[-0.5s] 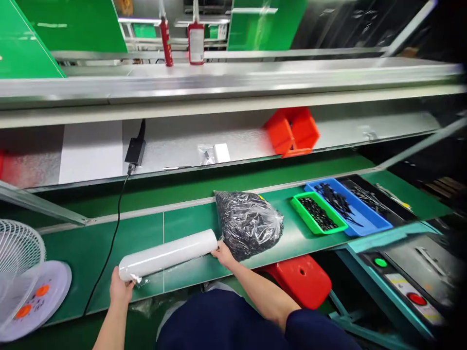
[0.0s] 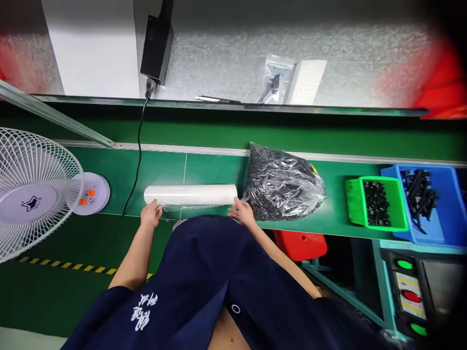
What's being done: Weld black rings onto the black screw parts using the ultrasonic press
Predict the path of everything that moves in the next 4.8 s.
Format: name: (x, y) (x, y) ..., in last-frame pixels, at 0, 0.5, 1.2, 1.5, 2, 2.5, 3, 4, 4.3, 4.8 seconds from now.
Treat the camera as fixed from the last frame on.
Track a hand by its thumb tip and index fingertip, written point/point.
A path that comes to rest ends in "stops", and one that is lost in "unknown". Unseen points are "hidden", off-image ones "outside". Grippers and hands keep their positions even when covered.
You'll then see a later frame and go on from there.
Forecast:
roll of clear stretch film: (190, 194) (188, 195) (180, 206) (179, 217) (175, 223) (180, 227) (191, 218) (186, 169) stops
left hand: (156, 200)/(155, 204) (157, 198)/(159, 204) (144, 203)/(142, 206) (131, 203)/(129, 209) (134, 270)/(123, 279) (146, 283)/(136, 283) (137, 268)/(139, 259) (149, 225)/(152, 223) (150, 224)/(152, 225) (172, 188)/(165, 180)
right hand: (233, 199)/(237, 202) (231, 196)/(235, 200) (240, 200)/(243, 206) (246, 197)/(247, 202) (258, 243)/(261, 245) unknown

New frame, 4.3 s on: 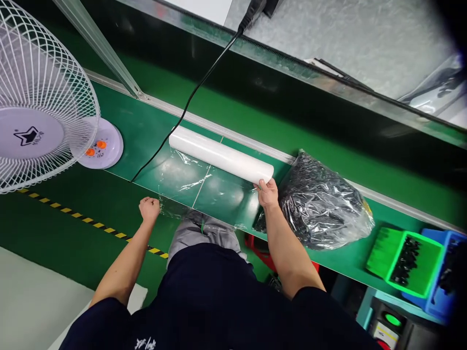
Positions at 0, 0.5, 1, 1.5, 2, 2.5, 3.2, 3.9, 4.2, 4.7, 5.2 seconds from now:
slim dark utility knife: (341, 75) (341, 75) (341, 75) (341, 75) (341, 75) (330, 60) (209, 169) (175, 166) (179, 167) (186, 171) (211, 177)
left hand: (159, 199)/(161, 200) (195, 168)/(189, 156) (193, 166)/(189, 154) (193, 164)/(189, 156) (188, 161)/(187, 153) (187, 160)/(186, 153) (170, 178)/(171, 175) (177, 178)/(171, 168) (177, 178)/(171, 168) (181, 174)/(179, 161) (182, 174)/(178, 160)
right hand: (261, 179)/(263, 176) (259, 181)/(263, 179) (260, 177)/(264, 174) (261, 178)/(264, 177) (326, 125)/(331, 119) (341, 64)/(333, 75) (213, 171)/(211, 168) (181, 169)/(179, 169) (184, 170)/(183, 169) (189, 171)/(187, 171) (217, 181)/(213, 179)

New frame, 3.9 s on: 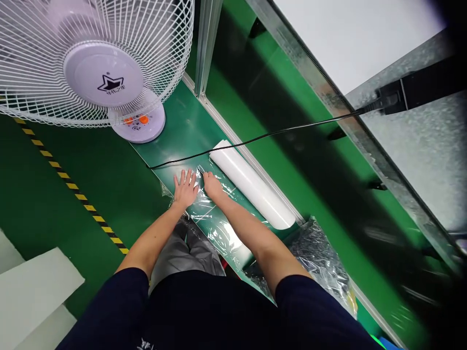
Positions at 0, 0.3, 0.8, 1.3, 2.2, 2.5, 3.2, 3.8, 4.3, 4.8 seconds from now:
roll of clear stretch film: (252, 185) (252, 185) (252, 185) (252, 185) (252, 185) (252, 185) (252, 185) (252, 185) (264, 181) hidden
cut sheet of clear film: hidden hidden hidden hidden (218, 215) (215, 216) (207, 214) (210, 211) (209, 216) (179, 225)
slim dark utility knife: (202, 174) (205, 177) (210, 184) (230, 200) (262, 239) (266, 245) (256, 228) (278, 238) (305, 223) hidden
left hand: (198, 186)/(196, 173) (198, 186)/(197, 173) (205, 185)/(209, 172) (206, 185)/(208, 170) (206, 185)/(207, 169) (200, 184)/(201, 168) (190, 183)/(188, 170) (193, 180)/(190, 170) (191, 181)/(187, 182) (165, 205)/(170, 198)
right hand: (207, 180)/(204, 178) (210, 182)/(207, 180) (214, 185)/(210, 184) (235, 209)/(230, 204) (271, 250)/(264, 244) (273, 253)/(267, 251) (251, 230)/(248, 232) (274, 241)/(268, 240) (293, 214)/(295, 220) unknown

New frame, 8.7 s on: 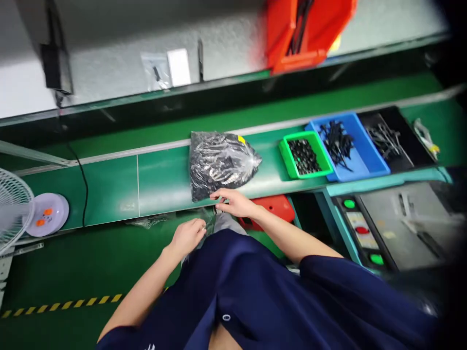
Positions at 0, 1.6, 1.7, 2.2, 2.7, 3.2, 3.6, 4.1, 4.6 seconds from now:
cut sheet of clear film: (208, 219) (449, 252) (453, 248) (416, 212) outside (402, 210) (381, 216) (352, 220) (340, 219)
red plastic stool: (271, 211) (271, 211) (271, 211) (271, 211) (304, 211) (362, 222) hidden hidden hidden
left hand: (203, 230)/(205, 229) (444, 231)/(414, 216) (446, 226)/(416, 211) (423, 197)/(407, 192) outside/(453, 192) (406, 198)/(391, 194) (389, 212)/(370, 204) (346, 204)/(333, 199) (317, 206)/(312, 200)
right hand: (218, 204)/(210, 197) (330, 247)/(322, 241) (327, 242)/(320, 238) (300, 194)/(308, 189) (341, 201)/(338, 198) (396, 212)/(398, 209) (376, 214)/(377, 210) (359, 241)/(347, 239) (323, 233)/(319, 235)

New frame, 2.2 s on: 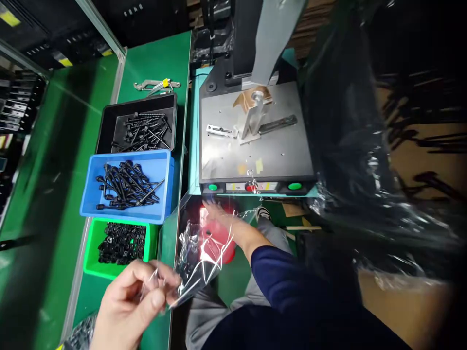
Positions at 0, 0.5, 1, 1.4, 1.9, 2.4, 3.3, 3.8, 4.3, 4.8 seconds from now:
cut sheet of clear film: (208, 248) (211, 213) (210, 230) (217, 263) (229, 260) (234, 234) (242, 243) (256, 233) (291, 243) (274, 223)
red plastic stool: (217, 231) (223, 241) (228, 273) hidden hidden hidden hidden hidden hidden hidden
left hand: (162, 286)/(153, 291) (166, 239)/(159, 242) (180, 252)/(177, 250) (198, 300)/(190, 285) (199, 267)/(193, 265) (209, 259)/(202, 254) (208, 252)/(207, 244) (235, 217)/(245, 190) (267, 216)/(260, 196) (260, 219)/(249, 204)
right hand: (206, 220)/(203, 201) (208, 221)/(206, 214) (217, 226)/(214, 216) (217, 246)/(212, 240) (264, 271)/(261, 262) (252, 265)/(256, 259) (279, 180)/(281, 177) (305, 216)/(299, 205) (323, 212)/(318, 201) (318, 210)/(316, 201)

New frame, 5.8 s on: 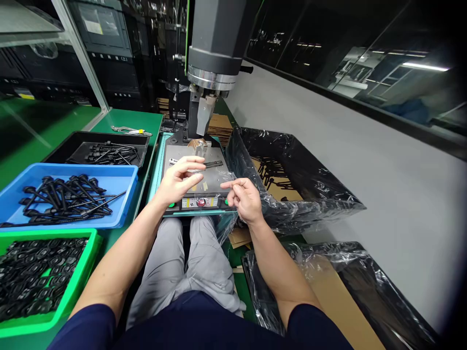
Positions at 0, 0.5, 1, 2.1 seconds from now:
left hand: (204, 177)/(206, 169) (205, 188)/(209, 182) (205, 192)/(202, 193) (207, 182)/(197, 186)

